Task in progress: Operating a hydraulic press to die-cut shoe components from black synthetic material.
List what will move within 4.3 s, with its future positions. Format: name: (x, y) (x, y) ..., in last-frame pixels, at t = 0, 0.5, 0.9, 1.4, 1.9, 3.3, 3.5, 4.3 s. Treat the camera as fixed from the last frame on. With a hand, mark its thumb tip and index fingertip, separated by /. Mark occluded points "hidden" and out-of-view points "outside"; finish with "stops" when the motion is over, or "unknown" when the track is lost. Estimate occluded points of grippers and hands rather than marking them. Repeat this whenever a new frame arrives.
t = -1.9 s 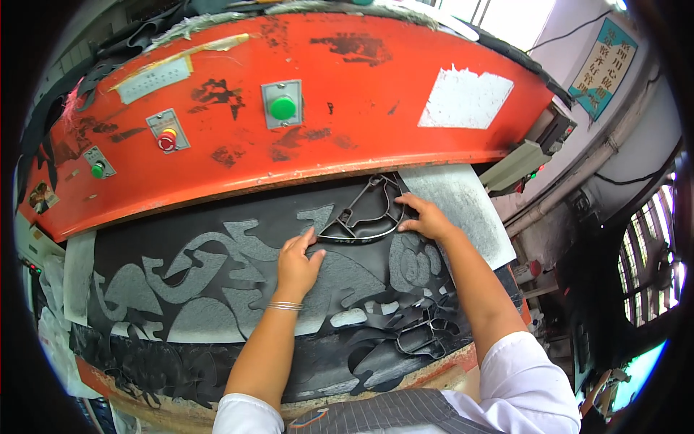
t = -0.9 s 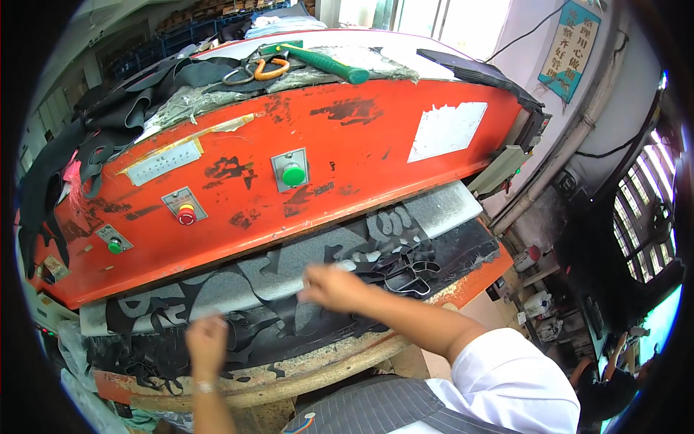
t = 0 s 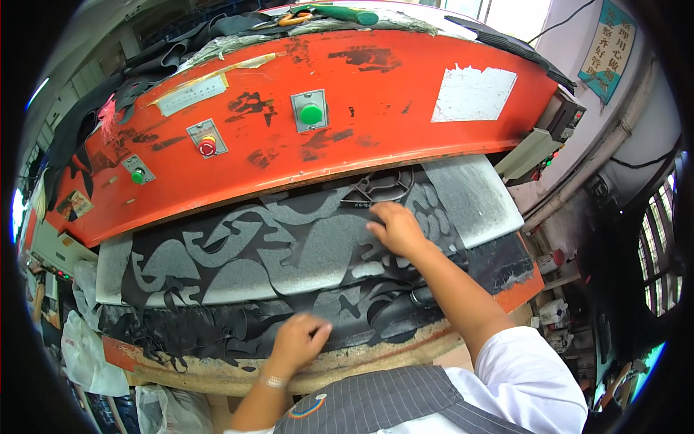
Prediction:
large curved steel cutting die: (380, 189) (383, 177) (443, 228) (445, 270) (474, 282) (410, 342) (419, 335) (422, 316)
stack of black die-cut shoe pieces: hidden hidden hidden (450, 268) hidden (420, 333) (431, 331) (343, 357)
left hand: (329, 329)/(325, 326) (343, 216)/(339, 200) (362, 230)/(355, 217) (412, 243)/(444, 250) (482, 289)/(474, 256) (417, 316)/(405, 298) (419, 326)/(403, 315) (330, 373)/(328, 373)
right hand: (369, 228)/(373, 209) (373, 199)/(373, 195) (463, 250)/(468, 242) (452, 336)/(446, 329) (447, 318)/(464, 283) (419, 354)/(417, 320) (421, 362)/(417, 330) (434, 352)/(440, 320)

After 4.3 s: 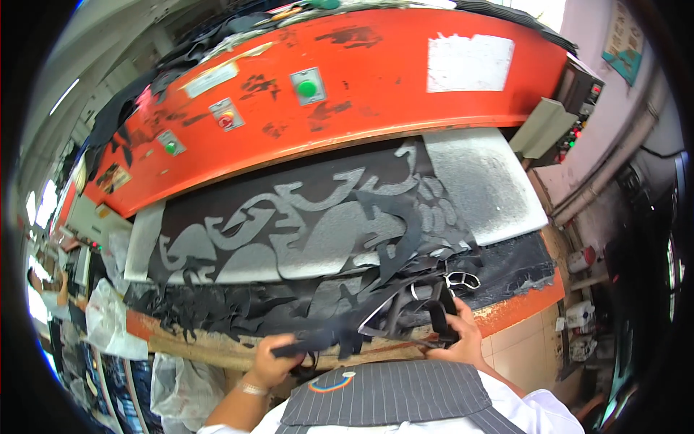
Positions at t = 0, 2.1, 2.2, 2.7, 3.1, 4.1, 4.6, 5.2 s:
large curved steel cutting die: (410, 311) (444, 198) (476, 213) (306, 312) (284, 336) (279, 301) stops
small oval steel cutting die: (464, 280) hidden hidden hidden hidden (441, 280) (366, 197) (339, 197)
stack of black die-cut shoe pieces: (320, 340) (253, 351) (224, 397) outside hidden hidden hidden hidden
left hand: (303, 353)/(302, 353) (233, 347)/(233, 340) (217, 409)/(217, 405) outside outside (255, 336)/(243, 314) (256, 334)/(243, 312) (227, 313)/(215, 296)
right hand: (420, 352)/(433, 319) (458, 229)/(472, 201) (491, 246)/(499, 218) (339, 347)/(332, 315) (306, 360)/(290, 330) (461, 290)/(465, 277) (387, 217)/(398, 212) (383, 228)/(395, 204)

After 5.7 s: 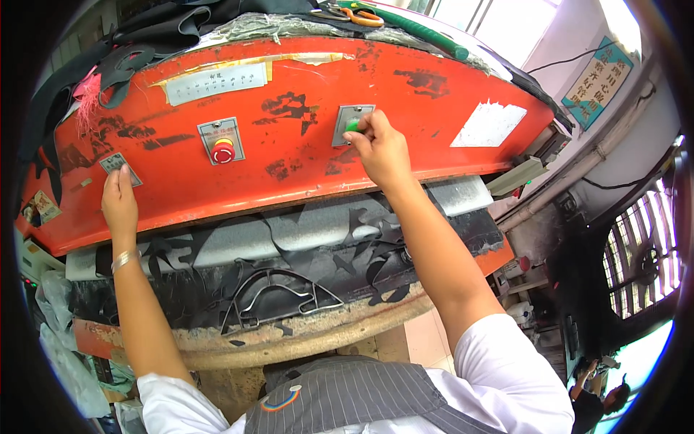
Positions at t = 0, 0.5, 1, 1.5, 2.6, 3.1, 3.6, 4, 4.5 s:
small oval steel cutting die: (386, 170) (386, 170) (386, 170) (389, 159) (402, 132) (398, 131) hidden hidden hidden
left hand: (126, 166)/(127, 182) (280, 343)/(277, 341) (276, 335)/(271, 336) (276, 329)/(270, 332) (278, 327)/(271, 328) (275, 327)/(270, 331) (155, 170)/(154, 181) (179, 209)/(173, 223) (339, 352)/(329, 355)
right hand: (348, 136)/(363, 129) (353, 340)/(354, 317) (367, 221)/(375, 215) (380, 165)/(390, 174) (400, 153)/(405, 144) (398, 152)/(402, 145) (367, 127)/(383, 117) (356, 124)/(370, 123) (387, 161)/(384, 154)

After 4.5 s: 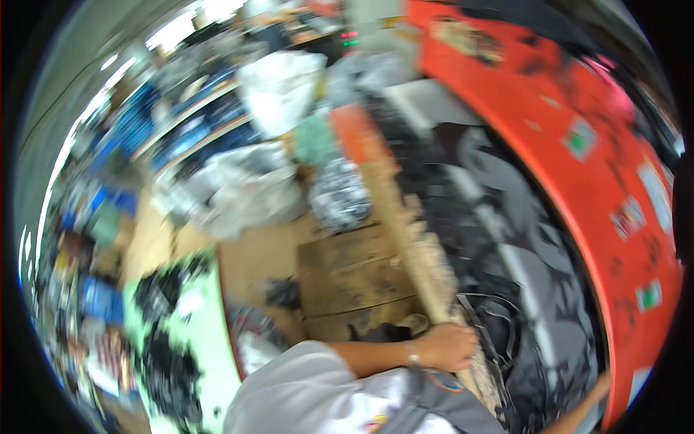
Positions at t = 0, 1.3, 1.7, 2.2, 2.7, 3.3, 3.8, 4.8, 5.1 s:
large curved steel cutting die: (494, 339) (494, 339) (494, 339) hidden hidden (435, 334) (448, 343) hidden hidden
left hand: (469, 362)/(461, 354) (462, 361)/(456, 358) (471, 367)/(470, 363) (283, 367)/(286, 362) (258, 347)/(265, 353) (255, 326)/(254, 330) (301, 334)/(299, 335) (210, 371)/(208, 372) (177, 365)/(179, 363)
right hand: (598, 328)/(601, 323) (519, 284)/(527, 270) (502, 312)/(518, 292) (450, 337)/(470, 319) (493, 340)/(512, 327) (406, 320)/(423, 311) (446, 353)/(460, 339) (383, 269)/(396, 230) (388, 277)/(385, 247)

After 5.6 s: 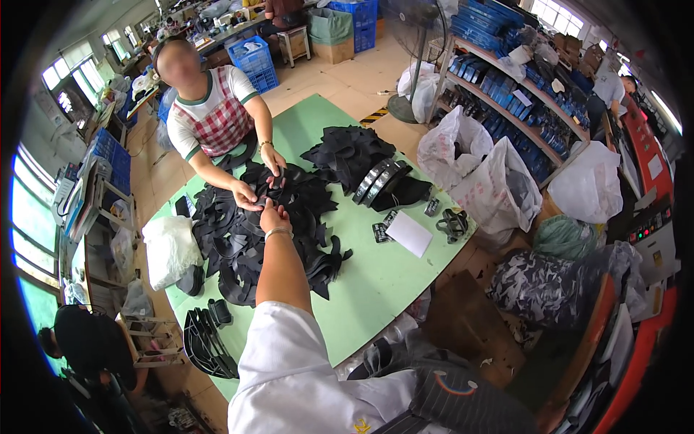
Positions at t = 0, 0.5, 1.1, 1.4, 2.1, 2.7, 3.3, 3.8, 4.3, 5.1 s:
curved black shoe component strip: (271, 191) (473, 299) (482, 381) (503, 386) (509, 373) (505, 370) (512, 361) (515, 362) (512, 365) (513, 357)
left hand: (265, 196)/(271, 201) (439, 319)/(436, 312) (467, 368)/(469, 375) (493, 371)/(479, 383) (502, 371)/(487, 377) (490, 374)/(476, 379) (478, 355)/(484, 364) (494, 363)/(492, 365) (490, 362)/(491, 360) (491, 350)/(492, 351)
right hand: (549, 402)/(567, 400) (483, 326)/(494, 284) (476, 366)/(483, 370) (498, 373)/(499, 377) (503, 361)/(501, 369) (503, 360)/(502, 372) (517, 346)/(511, 358) (518, 349)/(517, 348) (503, 348)/(501, 354) (503, 341)/(502, 345)

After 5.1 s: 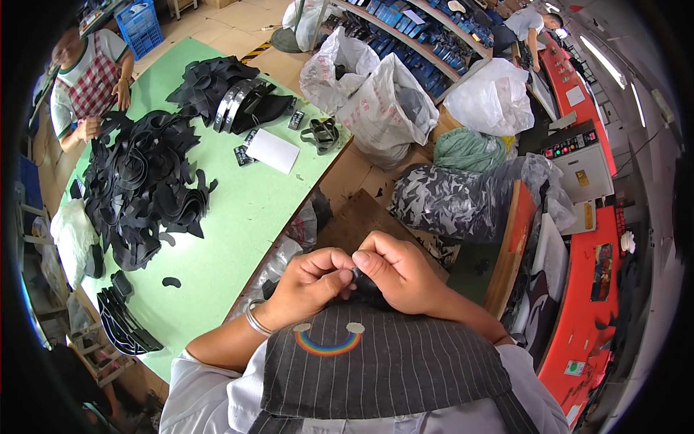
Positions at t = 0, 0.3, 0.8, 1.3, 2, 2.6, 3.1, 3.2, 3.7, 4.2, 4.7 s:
curved black shoe component strip: (362, 281) (365, 278) (362, 279) (355, 254) (359, 242) (346, 253) (357, 261) (359, 264) (340, 250) (336, 281) (316, 294)
left hand: (349, 272)/(354, 273) (349, 271)/(353, 271) (350, 269)/(353, 269) (357, 269)/(346, 253) (358, 262)/(351, 248) (358, 287)/(356, 298) (357, 305)/(334, 312) (356, 311)/(332, 311) (346, 309)/(339, 304) (342, 327)/(320, 326) (301, 315)/(307, 320)
right hand: (356, 257)/(362, 262) (362, 261)/(370, 265) (368, 244)/(366, 265) (359, 247)/(358, 246) (366, 221)/(368, 225) (360, 271)/(364, 300) (372, 281)/(355, 302) (381, 280)/(369, 311) (340, 292)/(350, 299) (352, 312)/(368, 331) (436, 248)/(428, 277)

